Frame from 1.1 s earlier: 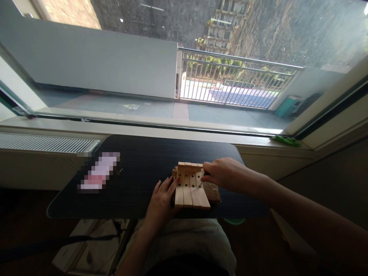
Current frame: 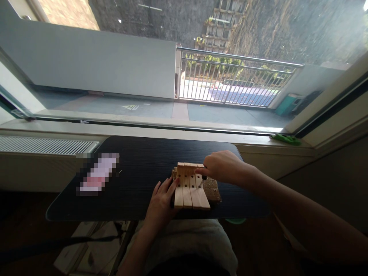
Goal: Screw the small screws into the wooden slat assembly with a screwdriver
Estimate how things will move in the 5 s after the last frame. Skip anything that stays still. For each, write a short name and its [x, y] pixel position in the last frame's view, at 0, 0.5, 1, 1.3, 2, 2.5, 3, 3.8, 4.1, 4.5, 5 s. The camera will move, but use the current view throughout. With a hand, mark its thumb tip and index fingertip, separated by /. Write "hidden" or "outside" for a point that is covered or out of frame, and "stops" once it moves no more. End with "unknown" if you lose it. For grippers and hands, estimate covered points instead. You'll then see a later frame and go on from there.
left hand: [177, 202]/[178, 179] [176, 202]/[178, 180] [176, 203]/[178, 179] [176, 203]/[178, 179] [177, 202]/[178, 179] [176, 201]/[178, 181] [175, 201]/[178, 181] [175, 176]/[173, 166] [187, 169]/[186, 167] stops
right hand: [195, 169]/[210, 174] [205, 175]/[206, 174] [202, 176]/[205, 178] [198, 175]/[201, 179] [202, 175]/[206, 177] [201, 173]/[207, 176] [199, 172]/[210, 174] [209, 176]/[210, 176] [206, 180]/[209, 180] [201, 180]/[207, 177] [209, 179]/[212, 180]

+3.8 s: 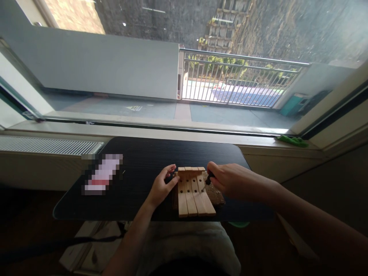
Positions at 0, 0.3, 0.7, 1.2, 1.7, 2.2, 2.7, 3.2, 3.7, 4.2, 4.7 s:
black-handled screwdriver: [208, 180] [207, 180] [207, 179] [209, 181] [209, 181] [208, 179] [209, 174] [208, 175] [204, 177] [194, 179] [186, 175]
wooden slat assembly: [196, 192] [197, 192] [197, 191] [197, 192] [196, 192] [197, 192] [198, 195] [198, 195] [192, 196] [183, 191] [178, 189]
left hand: [177, 177]/[175, 167] [189, 171]/[188, 168] [188, 170]/[187, 169] [187, 170]/[187, 170] [187, 170]/[187, 170] [187, 170]/[187, 170] [211, 177]/[213, 168] [211, 176]/[214, 169] [211, 175]/[206, 176] [200, 169]/[188, 174] [194, 167]/[179, 171]
right hand: [211, 177]/[212, 178] [208, 182]/[211, 182] [203, 182]/[209, 179] [211, 181]/[214, 182] [209, 181]/[213, 178] [205, 180]/[212, 177] [202, 178]/[207, 178] [208, 185]/[205, 185] [213, 178]/[208, 174] [206, 182]/[202, 172] [201, 178]/[196, 170]

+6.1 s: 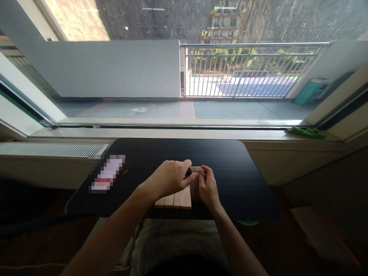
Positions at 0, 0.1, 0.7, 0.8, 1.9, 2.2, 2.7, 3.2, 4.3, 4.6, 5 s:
left hand: [194, 174]/[188, 173] [194, 172]/[186, 171] [192, 170]/[179, 175] [192, 170]/[179, 176] [190, 172]/[188, 176] [189, 175]/[192, 168] [193, 169]/[190, 161] [191, 167]/[179, 175] [188, 172]/[184, 173] [191, 175]/[186, 178] [190, 175]/[188, 168]

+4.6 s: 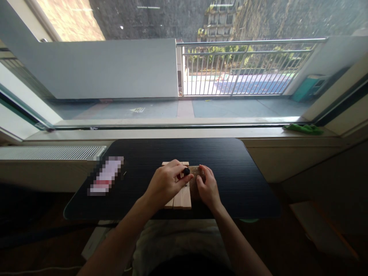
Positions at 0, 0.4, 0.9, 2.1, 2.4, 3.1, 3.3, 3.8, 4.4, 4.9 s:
left hand: [190, 175]/[186, 178] [190, 175]/[187, 168] [185, 174]/[193, 164] [190, 172]/[189, 166] [189, 172]/[189, 166] [190, 173]/[190, 167] [191, 173]/[191, 168] [192, 172]/[194, 168] [189, 166]/[194, 163] [194, 167]/[183, 168]

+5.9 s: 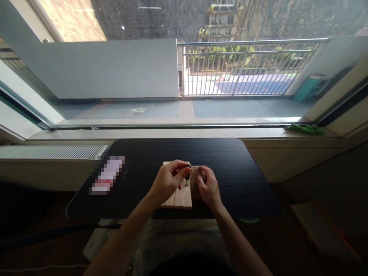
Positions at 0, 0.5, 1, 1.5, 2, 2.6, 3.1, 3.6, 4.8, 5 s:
left hand: [192, 169]/[191, 167] [190, 164]/[188, 167] [188, 162]/[193, 167] [193, 168]/[184, 169] [191, 169]/[187, 169] [188, 171]/[189, 165] [188, 170]/[193, 167] [187, 169]/[191, 163] [189, 165]/[192, 167] [192, 166]/[192, 166]

